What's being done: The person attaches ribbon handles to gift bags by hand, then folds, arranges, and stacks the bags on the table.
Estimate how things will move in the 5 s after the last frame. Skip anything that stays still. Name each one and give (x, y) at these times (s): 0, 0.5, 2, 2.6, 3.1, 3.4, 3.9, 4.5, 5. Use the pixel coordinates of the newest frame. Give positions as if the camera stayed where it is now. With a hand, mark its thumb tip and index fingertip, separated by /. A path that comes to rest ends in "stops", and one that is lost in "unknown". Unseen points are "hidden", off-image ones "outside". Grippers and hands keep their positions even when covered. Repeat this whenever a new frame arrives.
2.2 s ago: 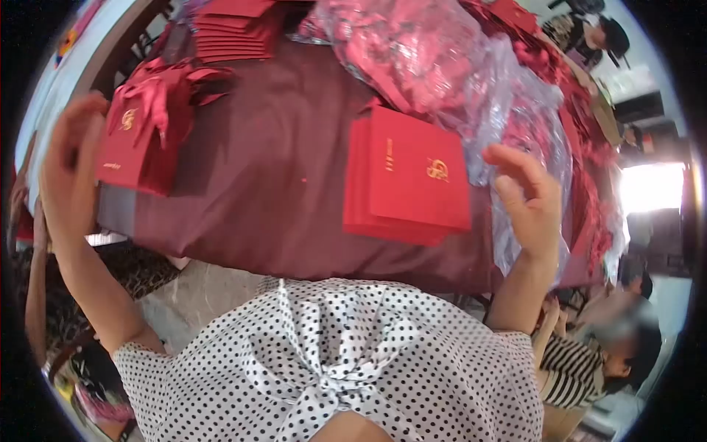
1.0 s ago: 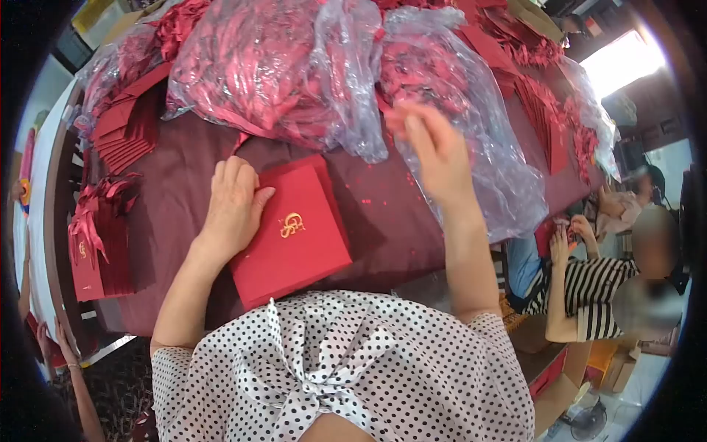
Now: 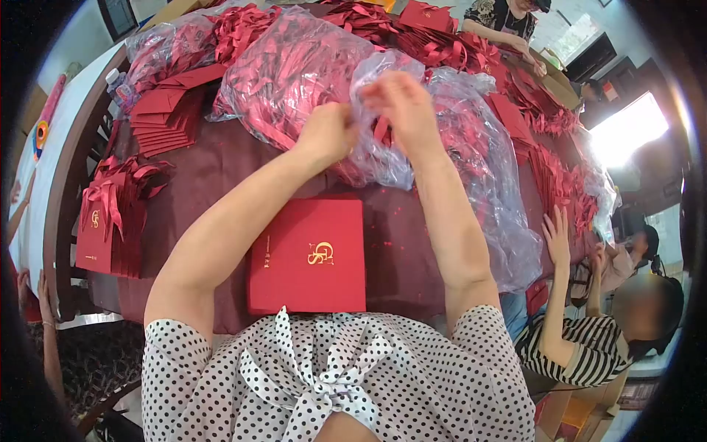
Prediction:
red gift bag with gold logo: (308, 255) (308, 255) (308, 255) (302, 274) (299, 283) (304, 277) (316, 274) (295, 270) (303, 274)
clear plastic sack of red ribbons: (309, 91) (312, 85) (316, 142) stops
bunch of red satin ribbons: hidden (396, 93) (400, 155) stops
red satin ribbon handle: hidden hidden hidden (372, 225) (367, 231) (372, 221) (361, 235) (373, 225) (390, 230)
left hand: (361, 129)/(349, 121) (337, 97)/(324, 82) (305, 208)/(298, 191) (315, 236)/(310, 231) (301, 270)/(302, 257) (304, 226)/(303, 221) (304, 219)/(308, 222) (289, 216)/(291, 206) (288, 275)/(296, 186)
right hand: (385, 78)/(374, 83) (340, 124)/(339, 95) (387, 205)/(382, 201) (335, 265)/(336, 259) (332, 277)/(337, 273) (340, 248)/(341, 243) (367, 227)/(366, 219) (350, 262)/(354, 255) (377, 270)/(371, 273)

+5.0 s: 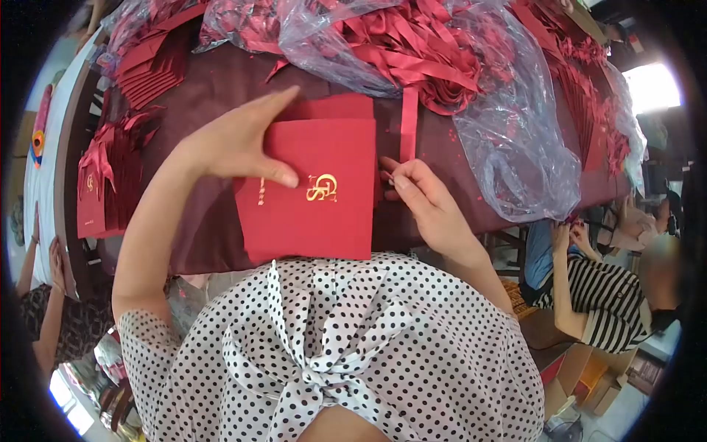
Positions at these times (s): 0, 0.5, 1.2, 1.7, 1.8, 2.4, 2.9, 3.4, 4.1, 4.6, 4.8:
red gift bag with gold logo: (309, 190) (277, 200) (282, 195) (280, 220) (286, 224) (265, 217) (259, 219) (250, 221) (263, 213) (273, 206) (274, 197)
stack of flat red gift bags: (315, 166) (311, 174) (267, 226) stops
red satin ribbon handle: (409, 127) (402, 124) (349, 113) (349, 126) (330, 133) (348, 113) (346, 112) (334, 108) (350, 90) (363, 101) (354, 96)
left hand: (288, 190)/(292, 89) (263, 205)/(244, 156) (248, 239)/(203, 246) (283, 202)/(264, 193) (288, 196)/(273, 182) (281, 173)/(280, 173) (284, 171)/(280, 168) (274, 175)/(269, 171) (289, 155)/(292, 154) (284, 160)/(279, 157) (282, 145)/(281, 148)
right hand: (397, 177)/(390, 181) (363, 162)/(354, 168) (355, 119)/(345, 120) (342, 179)/(339, 164) (305, 204)/(296, 190) (318, 149)/(319, 145) (310, 146)/(309, 141) (291, 148)/(295, 138) (304, 122)/(311, 113) (313, 130)/(320, 122) (327, 128)/(330, 120)

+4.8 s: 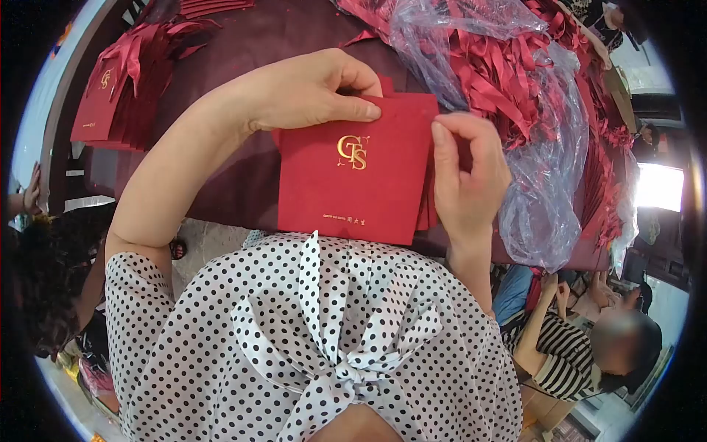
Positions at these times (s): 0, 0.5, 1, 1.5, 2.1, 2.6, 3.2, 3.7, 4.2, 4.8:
red gift bag with gold logo: (353, 169) (356, 174) (357, 191) (359, 205) (360, 204) (386, 181) (372, 195) (373, 176) (380, 181) (378, 179)
red satin ribbon handle: (475, 113) (467, 124) (471, 120) (470, 136) (365, 140) (482, 167) (397, 120) (387, 106) (400, 110) (387, 112)
left hand: (378, 120)/(370, 121) (376, 127)/(376, 116) (390, 118)/(393, 120) (373, 178)/(380, 168) (328, 196)/(312, 169) (358, 148)/(343, 135) (367, 143)/(358, 129) (356, 132)/(360, 132) (366, 141)/(355, 141) (362, 134)/(371, 129)
right hand: (434, 126)/(444, 121) (408, 139)/(414, 136) (404, 162)/(417, 143) (395, 189)/(412, 172) (410, 197)/(421, 171) (575, 320)/(566, 297) (367, 147)/(370, 136) (400, 121)/(395, 113) (391, 149)/(398, 142) (398, 133)/(403, 128)

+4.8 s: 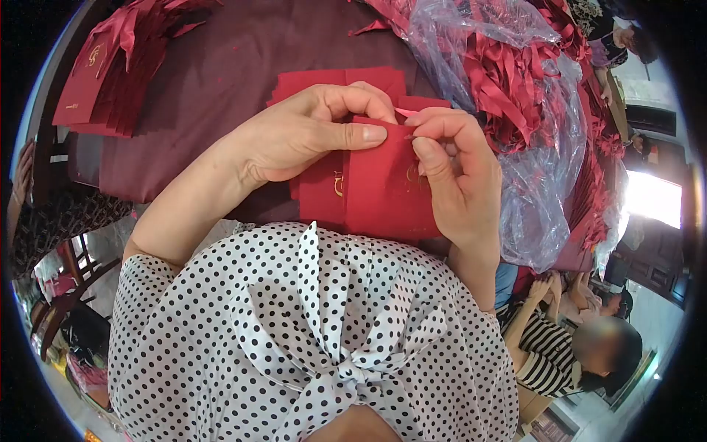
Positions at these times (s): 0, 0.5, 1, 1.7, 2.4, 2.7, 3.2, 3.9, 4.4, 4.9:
red gift bag with gold logo: (395, 182) (400, 193) (399, 193) (391, 204) (407, 205) (420, 216) (451, 211) (443, 232) (398, 91) (361, 183)
red satin ribbon handle: (409, 114) (405, 122) (420, 121) (421, 121) (433, 146) (419, 124) (424, 147) (464, 152) outside (351, 125)
red satin ribbon handle: hidden hidden hidden hidden hidden hidden hidden hidden (493, 95) (577, 171)
left hand: (383, 135)/(391, 130) (389, 162)/(377, 160) (392, 145)/(378, 143) (390, 165)/(384, 156) (372, 189)/(373, 173) (380, 213)/(375, 203) (387, 72)/(382, 76) (476, 159)/(465, 123) outside (375, 102)/(362, 88)
right hand: (419, 136)/(423, 132) (406, 145)/(415, 138) (408, 162)/(417, 160) (398, 170)/(407, 166) (377, 201)/(397, 189) (428, 219)/(427, 203) (441, 231)/(462, 212) (483, 137)/(453, 132) (486, 111)/(479, 94) (646, 275)/(637, 267)

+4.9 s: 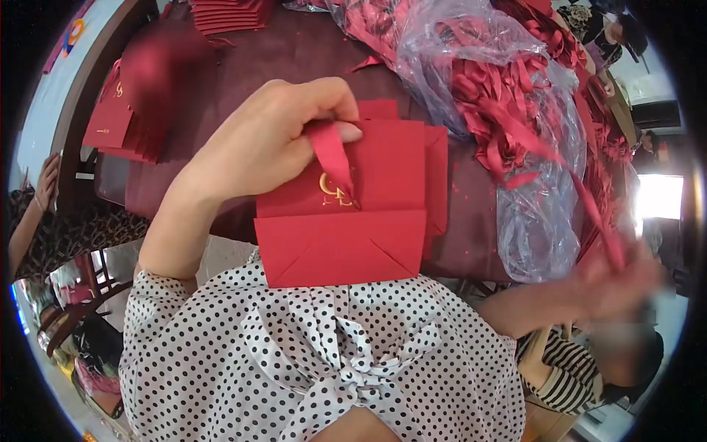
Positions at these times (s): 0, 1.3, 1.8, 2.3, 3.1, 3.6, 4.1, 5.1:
red gift bag with gold logo: (342, 204) (378, 180) (374, 195) (366, 194) (367, 203) (377, 202) (372, 201) (369, 216)
red satin ribbon handle: (331, 155) (401, 108) (392, 119) (386, 116) (351, 126) (332, 133) (403, 128) hidden
red satin ribbon handle: (569, 177) (434, 255) (437, 167) (396, 145) (410, 144) (377, 116) (458, 201) (407, 212)
left hand: (350, 133)/(339, 122) (380, 147)/(377, 130) (376, 143)/(386, 138) (372, 147)/(373, 140) (366, 153)/(381, 148) (320, 77)/(331, 60) (338, 179)/(335, 157) (364, 190)/(351, 172)
right hand: (653, 270)/(642, 264) (450, 159)/(450, 143) (414, 154)/(418, 143) (400, 166)/(402, 158) (399, 158)/(406, 141) (411, 166)/(421, 148) (498, 256)/(512, 238) (407, 180)/(398, 181)

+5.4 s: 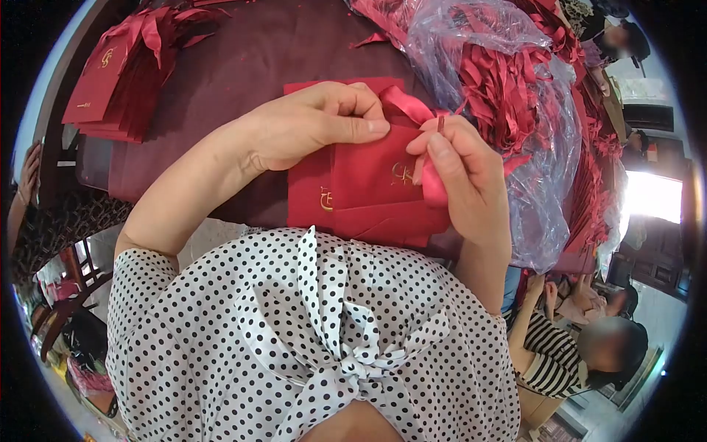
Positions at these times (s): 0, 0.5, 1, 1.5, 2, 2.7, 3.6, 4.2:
red gift bag with gold logo: (389, 183) (386, 181) (387, 182) (382, 182) (380, 186) (373, 194) (387, 188) (399, 204)
red satin ribbon handle: (433, 182) (428, 172) (423, 167) (416, 181) (413, 175) (397, 105) (376, 96) (413, 122)
left hand: (387, 134)/(367, 144) (389, 123)/(389, 126) (386, 120)/(384, 127) (385, 117)/(374, 126) (380, 120)/(377, 125) (372, 130)/(354, 120) (347, 140)/(342, 144) (357, 180)/(363, 167)
right hand: (431, 141)/(418, 148) (430, 130)/(412, 137) (418, 146)/(418, 123) (402, 145)/(405, 136) (403, 138)/(405, 130) (381, 149)/(385, 151) (368, 155)/(390, 152) (374, 190)/(398, 166)

